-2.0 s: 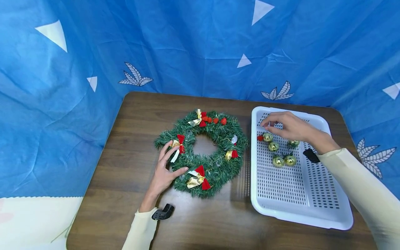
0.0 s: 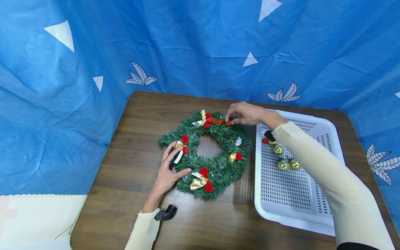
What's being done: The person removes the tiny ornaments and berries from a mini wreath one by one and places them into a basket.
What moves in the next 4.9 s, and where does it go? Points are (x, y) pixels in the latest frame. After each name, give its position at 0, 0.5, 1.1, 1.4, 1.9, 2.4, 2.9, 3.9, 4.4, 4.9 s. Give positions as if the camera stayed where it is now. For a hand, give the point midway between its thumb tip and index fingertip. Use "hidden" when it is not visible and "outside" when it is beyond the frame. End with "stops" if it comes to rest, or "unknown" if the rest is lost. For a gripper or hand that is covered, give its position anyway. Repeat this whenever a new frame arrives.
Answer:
small red berry ornament: (228, 123) (228, 123) (230, 120) (233, 118) (242, 116) (255, 117) (270, 121) (268, 152) stops
right hand: (228, 122) (228, 124) (228, 123) (232, 121) (240, 120) (253, 121) (269, 126) (275, 141) (273, 129) (264, 122)

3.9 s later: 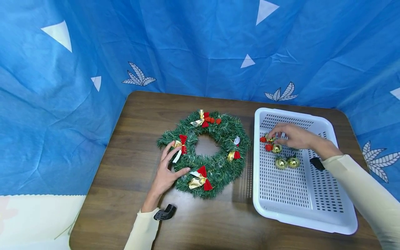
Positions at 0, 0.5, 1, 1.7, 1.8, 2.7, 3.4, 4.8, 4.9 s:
small red berry ornament: (218, 121) (218, 121) (218, 121) (218, 121) (218, 121) (218, 121) (219, 122) (234, 116) (238, 116)
right hand: (273, 141) (271, 129) (261, 122) (240, 118) (237, 118) (216, 121) (218, 122) (234, 118) (238, 118)

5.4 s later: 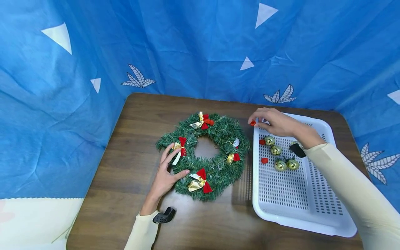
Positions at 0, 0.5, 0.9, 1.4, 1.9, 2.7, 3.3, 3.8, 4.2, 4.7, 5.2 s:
small red berry ornament: (253, 123) (266, 131) (269, 140) (260, 156) stops
right hand: (253, 125) (266, 133) (270, 141) (273, 140) (266, 132) (258, 125) (239, 124) (223, 123) (213, 123) stops

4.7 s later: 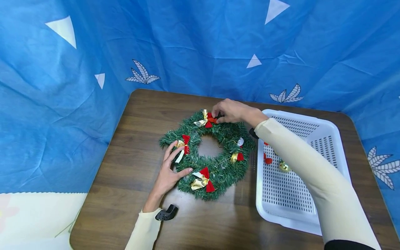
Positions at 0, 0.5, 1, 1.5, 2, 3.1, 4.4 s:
small red berry ornament: (215, 121) (215, 120) (223, 117) (235, 119) (253, 121) (277, 140) (265, 154)
right hand: (215, 120) (216, 121) (221, 118) (234, 120) (253, 121) (278, 140) (260, 126)

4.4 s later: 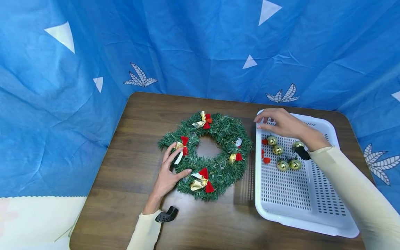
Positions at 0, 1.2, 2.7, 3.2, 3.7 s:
small red berry ornament: (209, 120) (209, 120) (211, 121) (226, 117) (247, 119)
right hand: (257, 125) (219, 120) (209, 122) (224, 119) (247, 121)

